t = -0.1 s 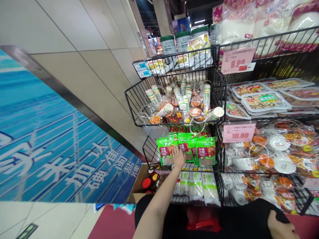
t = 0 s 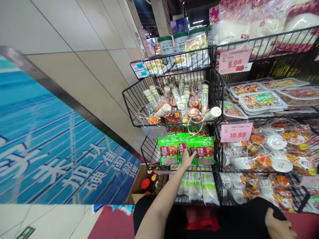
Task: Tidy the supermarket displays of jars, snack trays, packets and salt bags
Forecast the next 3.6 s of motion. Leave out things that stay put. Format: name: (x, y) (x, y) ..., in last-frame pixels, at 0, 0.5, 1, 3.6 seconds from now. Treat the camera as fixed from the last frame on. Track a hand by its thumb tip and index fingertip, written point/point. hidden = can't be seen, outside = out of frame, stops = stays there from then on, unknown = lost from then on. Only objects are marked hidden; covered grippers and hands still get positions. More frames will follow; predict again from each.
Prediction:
left hand: (194, 152)/(190, 149) (206, 150)/(198, 143) unknown

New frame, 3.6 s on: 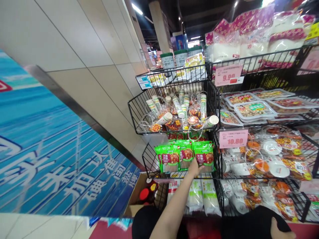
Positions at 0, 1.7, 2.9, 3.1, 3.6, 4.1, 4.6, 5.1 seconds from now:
bagged sauce jar with noodle roll: (205, 124) (203, 113) (193, 153) (187, 152) (203, 178) (207, 176) (216, 171) (229, 170)

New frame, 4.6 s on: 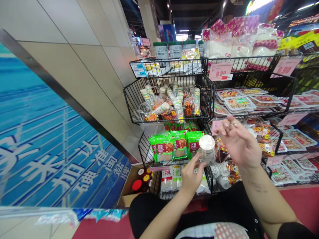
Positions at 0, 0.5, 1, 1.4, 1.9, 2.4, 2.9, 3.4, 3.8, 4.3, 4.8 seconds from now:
bagged sauce jar with noodle roll: (211, 150) (223, 146) (219, 157) (217, 162) (221, 167) (215, 171) (212, 172) (217, 176) (211, 173) (211, 176) (212, 190)
left hand: (203, 164)/(201, 156) (210, 160)/(208, 156) (197, 156)/(201, 158) (206, 163)/(207, 166) (207, 172)/(204, 179) (222, 192)/(215, 162) (218, 164)/(218, 161) (231, 172)/(224, 167) (219, 192)/(213, 171) (221, 202)/(213, 173) (200, 180)/(202, 186)
right hand: (236, 130)/(231, 121) (263, 127)/(246, 115) (268, 141)/(250, 129) (249, 151)/(233, 136) (262, 153)/(245, 142) (241, 160)/(226, 151) (243, 157)/(226, 150) (242, 161)/(223, 152) (225, 172)/(211, 162) (210, 185)/(206, 172) (207, 201)/(211, 181)

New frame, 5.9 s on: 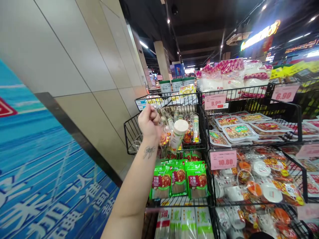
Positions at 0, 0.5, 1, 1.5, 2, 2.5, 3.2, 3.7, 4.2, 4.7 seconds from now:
bagged sauce jar with noodle roll: (172, 136) (194, 132) (188, 142) (190, 133) (189, 132) (188, 132) (188, 129) stops
white and green noodle roll: (158, 138) (158, 138) (158, 138) (158, 138) (158, 138) (158, 138) (158, 138) (158, 138) (158, 138) (135, 134)
bagged sauce jar with noodle roll: (171, 127) (171, 127) (171, 127) (171, 127) (171, 127) (171, 127) (171, 127) (171, 127) (172, 122) (170, 120)
left hand: (147, 100)/(153, 112) (181, 107)/(181, 115) (187, 119)/(186, 126) (184, 142)/(183, 134) (183, 141)/(180, 136) (183, 141)/(179, 136) (179, 136)/(181, 136) (181, 140)/(183, 136) (147, 135)/(148, 127) (132, 127)/(126, 125)

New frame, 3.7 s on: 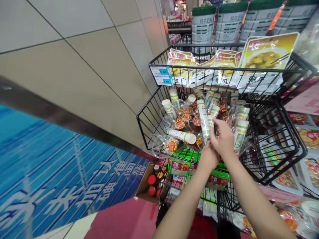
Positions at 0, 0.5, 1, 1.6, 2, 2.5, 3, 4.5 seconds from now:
white and green noodle roll: (182, 136) (182, 136) (157, 143) (105, 174) (137, 160) (163, 143) hidden (163, 123)
sauce jar in clear bag: (171, 145) (171, 145) (171, 145) (176, 142) (179, 140) (178, 144) (180, 145) (177, 134)
bagged sauce jar with noodle roll: (203, 122) (206, 114) (204, 111) (205, 120) stops
left hand: (218, 152)/(221, 144) (174, 149)/(176, 137) (151, 143)/(142, 140) (70, 190)/(50, 198) (121, 165)/(104, 167) (165, 142)/(164, 136) (171, 154)/(167, 136) (168, 129)/(160, 127)
right hand: (214, 129)/(214, 119) (208, 122)/(214, 112) (211, 119)/(210, 112) (171, 140)/(176, 146) (179, 130)/(178, 140) (183, 128)/(175, 132) (187, 124)/(183, 121) (174, 134)/(182, 131)

